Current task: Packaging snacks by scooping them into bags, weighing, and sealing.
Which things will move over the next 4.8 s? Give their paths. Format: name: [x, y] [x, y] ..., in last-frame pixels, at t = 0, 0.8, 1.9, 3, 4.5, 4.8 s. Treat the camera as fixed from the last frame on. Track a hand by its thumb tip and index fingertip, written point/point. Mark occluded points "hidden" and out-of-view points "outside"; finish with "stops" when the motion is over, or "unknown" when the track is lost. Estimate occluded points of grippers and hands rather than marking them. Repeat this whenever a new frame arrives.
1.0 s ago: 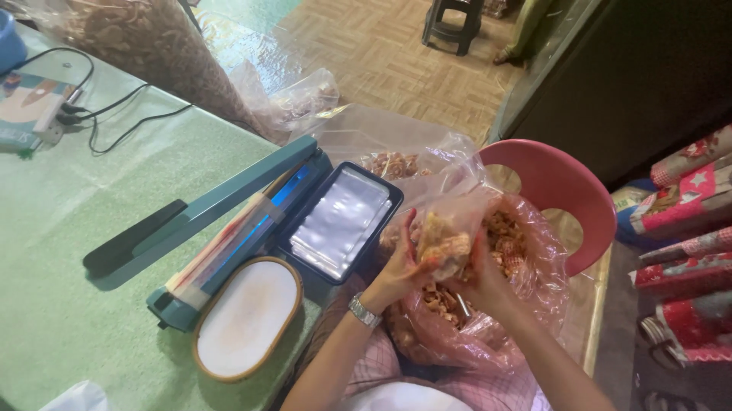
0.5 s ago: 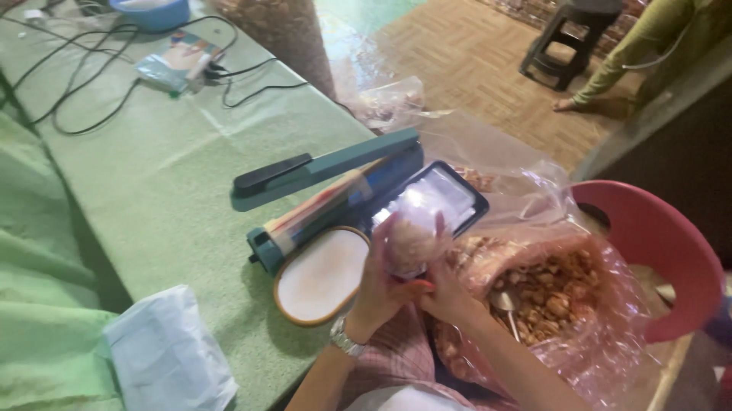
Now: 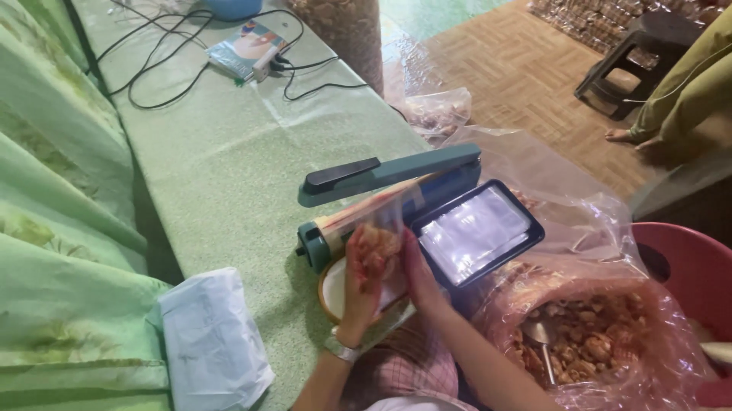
small clear bag of snacks: [375, 245] [378, 255] [387, 258] [374, 241] stops
left hand: [380, 258]/[357, 226] [369, 243]/[369, 230] [350, 223]/[339, 225] [342, 216]/[351, 205] [329, 199]/[326, 192] [333, 207]/[333, 208]
right hand: [405, 243]/[389, 224] [396, 248]/[397, 221] [391, 213]/[395, 209] [390, 211]/[389, 208] [309, 185]/[312, 160] [306, 179]/[314, 154]

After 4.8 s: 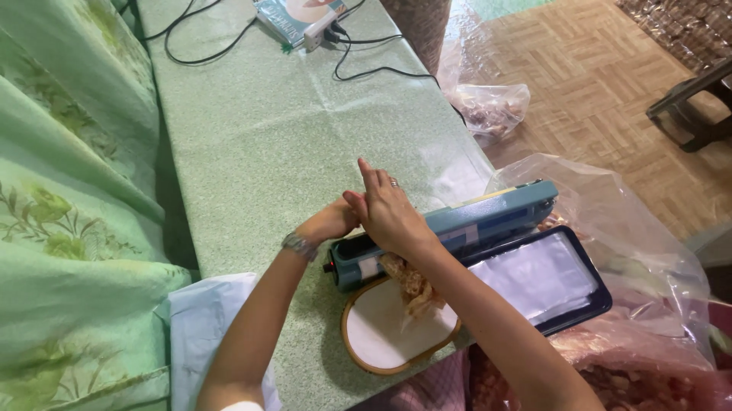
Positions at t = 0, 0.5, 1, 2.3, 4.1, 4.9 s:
small clear bag of snacks: [414, 285] [414, 285] [414, 285] [410, 290] [716, 352] hidden
left hand: [369, 224]/[368, 223] [373, 209]/[364, 210] [371, 202]/[368, 195] [371, 203]/[367, 193] [499, 340]/[493, 289] [470, 315]/[496, 291]
right hand: [348, 198]/[361, 165] [368, 181]/[368, 148] [444, 292]/[436, 259] [416, 286]/[405, 259] outside/[702, 345] [508, 317]/[506, 310]

